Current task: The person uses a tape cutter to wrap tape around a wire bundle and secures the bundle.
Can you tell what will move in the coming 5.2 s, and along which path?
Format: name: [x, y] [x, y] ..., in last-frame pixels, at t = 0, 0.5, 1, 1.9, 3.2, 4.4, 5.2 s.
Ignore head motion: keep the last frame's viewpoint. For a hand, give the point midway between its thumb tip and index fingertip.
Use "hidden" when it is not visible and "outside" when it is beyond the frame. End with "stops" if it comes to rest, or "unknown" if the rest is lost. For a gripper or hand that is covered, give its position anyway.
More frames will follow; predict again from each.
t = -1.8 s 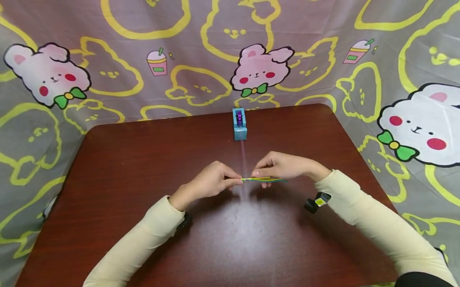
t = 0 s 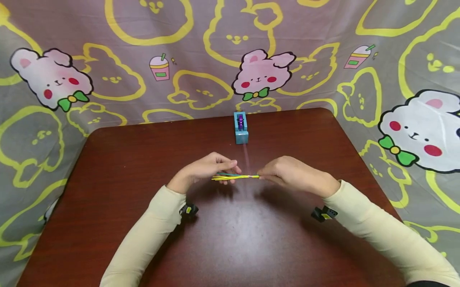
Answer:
yellow and green wire bundle: [243, 177] [245, 181] [246, 180] [249, 175] [247, 172] stops
left hand: [239, 170] [244, 181] [243, 183] [238, 177] [241, 175] stops

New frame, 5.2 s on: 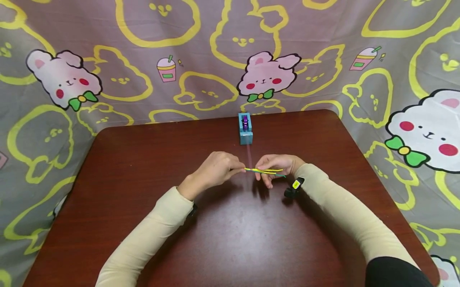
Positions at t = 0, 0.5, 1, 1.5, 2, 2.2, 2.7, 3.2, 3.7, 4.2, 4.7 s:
yellow and green wire bundle: [254, 170] [252, 170] [247, 166] [248, 168] [253, 163] [253, 161] [256, 164] [254, 164] [253, 160] [248, 162] [252, 162]
left hand: [244, 172] [245, 173] [245, 163] [248, 169] [247, 166] stops
right hand: [259, 175] [259, 176] [259, 171] [263, 166] [259, 168] [259, 162] [256, 168] [258, 169] [262, 165] stops

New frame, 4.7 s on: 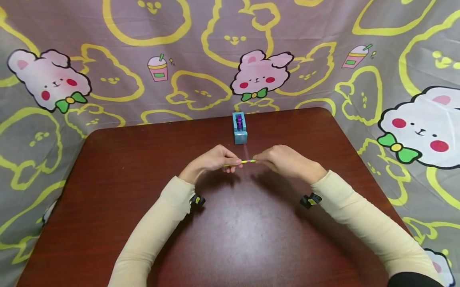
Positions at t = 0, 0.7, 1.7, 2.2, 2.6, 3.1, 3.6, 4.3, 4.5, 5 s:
yellow and green wire bundle: [246, 162] [249, 156] [247, 158] [244, 154] [240, 157] [242, 157] [244, 151] stops
left hand: [240, 165] [239, 158] [238, 159] [239, 151] [238, 153] [240, 158] [238, 152] stops
right hand: [255, 164] [251, 155] [254, 162] [254, 158] [256, 155] [255, 155] [250, 155] [250, 158] stops

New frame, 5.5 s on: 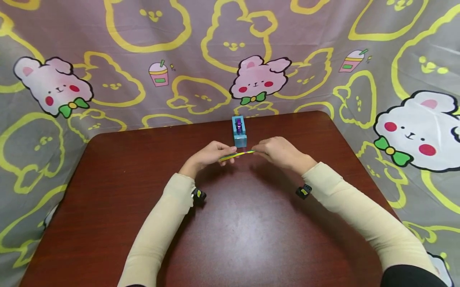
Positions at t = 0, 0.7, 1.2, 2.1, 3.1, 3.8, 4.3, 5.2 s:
yellow and green wire bundle: [242, 153] [243, 155] [247, 153] [247, 154] [243, 153] [248, 151] [249, 146] [246, 149]
right hand: [253, 155] [254, 155] [252, 152] [255, 157] [257, 153] [257, 154] [257, 139] [254, 155]

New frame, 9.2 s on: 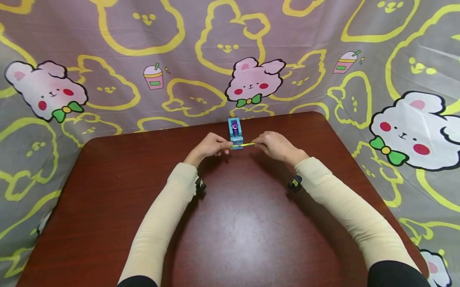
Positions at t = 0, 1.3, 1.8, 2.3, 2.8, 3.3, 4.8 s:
right hand: [253, 146] [251, 148] [253, 141] [254, 142] [252, 144] [240, 145] [241, 146]

